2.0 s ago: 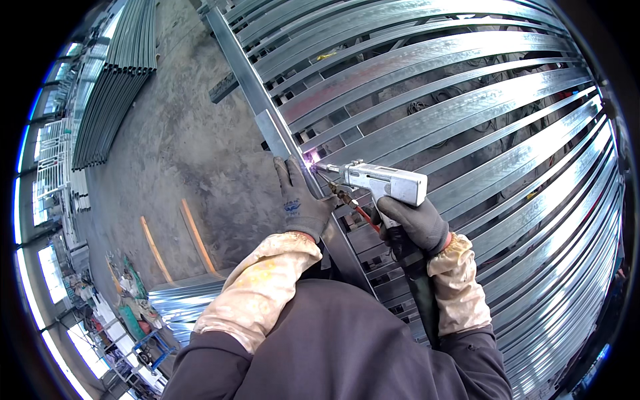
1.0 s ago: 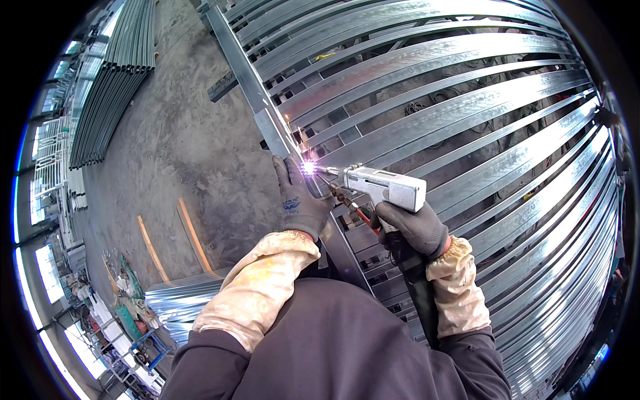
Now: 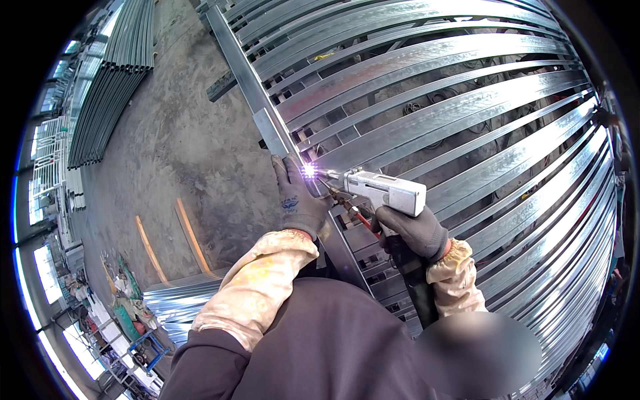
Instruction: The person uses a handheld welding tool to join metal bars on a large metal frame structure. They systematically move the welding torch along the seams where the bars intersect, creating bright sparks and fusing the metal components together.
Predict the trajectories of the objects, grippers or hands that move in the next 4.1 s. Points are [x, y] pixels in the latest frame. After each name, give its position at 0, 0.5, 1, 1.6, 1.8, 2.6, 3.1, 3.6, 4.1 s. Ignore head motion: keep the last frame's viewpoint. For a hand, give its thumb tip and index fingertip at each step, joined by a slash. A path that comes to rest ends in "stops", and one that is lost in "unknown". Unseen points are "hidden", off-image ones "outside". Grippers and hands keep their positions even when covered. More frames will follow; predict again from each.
silver handheld laser welding gun: [384, 191] [385, 194] [387, 197] [389, 199] [389, 201] [391, 205] [394, 209] [394, 212] [395, 216]
right hand: [380, 210]/[371, 203] [379, 213]/[373, 206] [380, 216]/[374, 209] [383, 220]/[376, 215] [383, 221]/[377, 218] [387, 226]/[380, 223] [389, 228]/[383, 232] [391, 233]/[385, 239] [391, 235]/[383, 230]

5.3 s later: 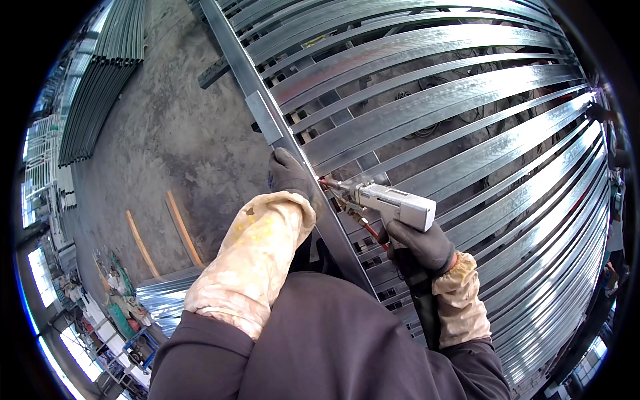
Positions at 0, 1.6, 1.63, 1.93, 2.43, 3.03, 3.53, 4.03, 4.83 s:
silver handheld laser welding gun: [394, 204] [404, 218] [402, 218] [402, 216] [403, 217] [403, 218] [404, 221] [405, 222] [406, 226]
right hand: [389, 223]/[380, 219] [404, 239]/[395, 224] [403, 239]/[394, 224] [402, 238]/[394, 225] [402, 238]/[393, 229] [402, 239]/[393, 229] [403, 241]/[395, 231] [404, 243]/[396, 236] [404, 249]/[396, 230]

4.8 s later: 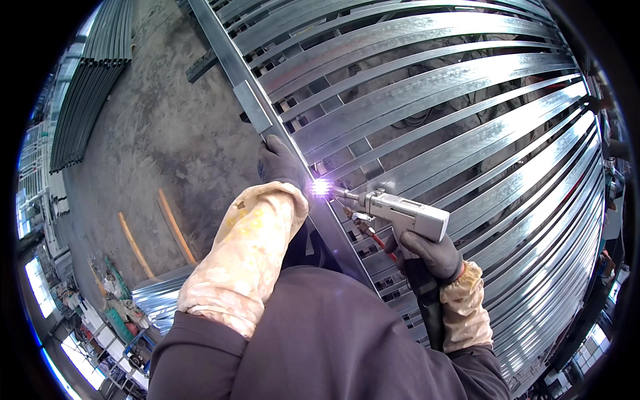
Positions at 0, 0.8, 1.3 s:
right hand: [402, 235]/[392, 217] [399, 234]/[390, 231] [400, 234]/[390, 223]

